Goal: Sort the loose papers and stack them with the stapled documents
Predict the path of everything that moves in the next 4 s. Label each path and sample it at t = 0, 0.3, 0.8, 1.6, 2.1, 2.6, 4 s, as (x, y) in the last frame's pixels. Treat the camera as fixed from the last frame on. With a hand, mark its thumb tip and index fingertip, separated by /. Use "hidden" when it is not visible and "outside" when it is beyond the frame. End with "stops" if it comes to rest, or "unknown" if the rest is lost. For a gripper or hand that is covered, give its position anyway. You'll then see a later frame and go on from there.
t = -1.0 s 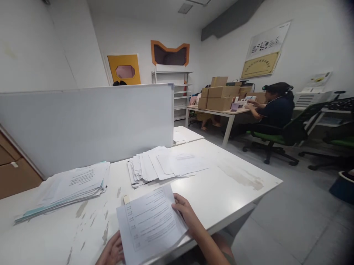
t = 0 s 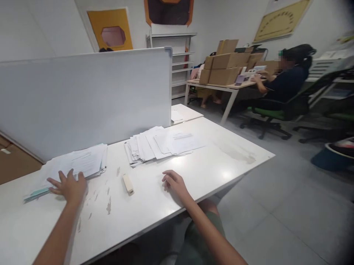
white sheets with printed table: (184, 139) (184, 139) (183, 140) (169, 188) (158, 191) (156, 198) (150, 208)
left hand: (86, 172)/(78, 170) (99, 183)/(91, 179) (99, 183)/(92, 180) (162, 210)/(166, 197) (135, 209)/(135, 196) (136, 222)/(137, 220) (133, 177)/(134, 172)
right hand: (165, 178)/(162, 176) (173, 154)/(174, 148) (181, 147)/(184, 142) (173, 225)/(173, 203) (177, 188)/(176, 182) (180, 197)/(179, 196) (168, 192)/(165, 183)

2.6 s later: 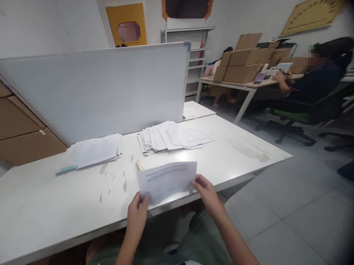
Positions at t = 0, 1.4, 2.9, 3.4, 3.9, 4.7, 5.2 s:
white sheets with printed table: (168, 183) (161, 192) hidden (97, 150) stops
papers with bordered certificate page: (195, 136) (195, 136) (195, 136) (209, 133) (230, 147) (177, 192) (176, 175)
left hand: (150, 200)/(150, 200) (146, 165)/(147, 161) unknown
right hand: (191, 183)/(190, 184) (179, 179)/(176, 172) (182, 144)/(188, 138) (189, 139)/(192, 135) (196, 159)/(201, 151) (198, 162)/(198, 159) (196, 170)/(196, 167)

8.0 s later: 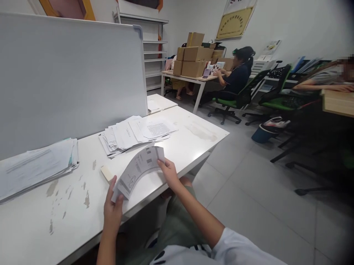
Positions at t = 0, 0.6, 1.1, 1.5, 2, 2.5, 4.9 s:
papers with bordered certificate page: (138, 169) (143, 177) (133, 175) (129, 176) (129, 188) (132, 212) (59, 153)
left hand: (121, 191)/(118, 182) (115, 191)/(112, 190) (127, 203)/(114, 186) (120, 192)/(106, 188) (115, 203)/(84, 203) (102, 240)/(84, 234) (101, 165)/(105, 167)
right hand: (158, 161)/(154, 162) (162, 158)/(160, 158) (153, 159)/(157, 150) (152, 158)/(149, 159) (156, 163)/(154, 163) (160, 187)/(155, 189) (73, 151)/(70, 145)

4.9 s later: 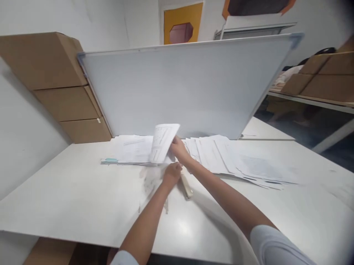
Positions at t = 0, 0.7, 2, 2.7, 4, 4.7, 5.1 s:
papers with bordered certificate page: (163, 143) (144, 146) stops
white sheets with lines of text: hidden (235, 155) (286, 201) (255, 216) (211, 211) stops
left hand: (181, 166)/(183, 170) (178, 158)/(181, 158) (217, 200)/(195, 171) (215, 211)/(208, 203) (178, 220)/(175, 195) (196, 248)/(199, 231) (192, 239)/(195, 222)
right hand: (170, 144)/(167, 137) (209, 150)/(217, 139) (300, 226)/(293, 214) (299, 228)/(290, 207) (243, 216)/(231, 197) (243, 216)/(233, 199) (245, 215)/(233, 199)

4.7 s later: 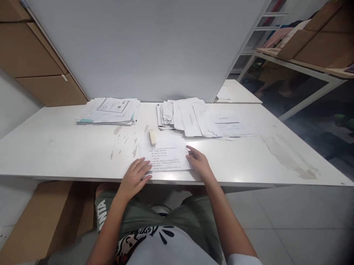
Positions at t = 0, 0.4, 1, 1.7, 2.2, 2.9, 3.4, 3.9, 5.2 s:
cream stapler: (152, 137) (152, 137) (152, 137) (152, 137) (152, 137) (154, 142) (153, 145) hidden (148, 138)
white sheets with lines of text: (167, 154) (167, 154) (167, 151) (164, 157) (164, 160) (167, 168) (75, 112) (115, 109) (116, 107)
left hand: (149, 175)/(153, 166) (147, 171)/(152, 161) (140, 169)/(151, 157) (146, 167)/(150, 157) (149, 159)/(143, 146) (151, 184)/(152, 163) (66, 129)/(50, 107) (106, 122)/(100, 113) (107, 113)/(100, 107)
right hand: (187, 155)/(186, 147) (189, 155)/(186, 147) (192, 153)/(186, 147) (185, 151)/(181, 145) (147, 129)/(150, 120) (144, 133)/(147, 129) (144, 136)/(144, 128) (143, 134)/(143, 130) (146, 130)/(145, 127)

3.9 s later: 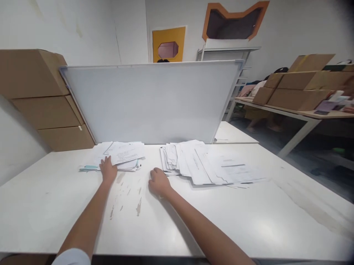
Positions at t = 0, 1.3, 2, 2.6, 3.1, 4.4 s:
cream stapler: hidden (158, 189) (171, 190) (173, 189) (171, 193) (175, 166)
left hand: (115, 166)/(110, 158) (118, 159)/(111, 153) (116, 158)/(111, 154) (116, 158)/(110, 154) (117, 158)/(110, 153) (170, 161)/(173, 159)
right hand: (151, 181)/(151, 176) (155, 176)/(154, 172) (161, 175)/(157, 174) (162, 170)/(160, 175) (162, 171)/(162, 175) (209, 160)/(216, 153)

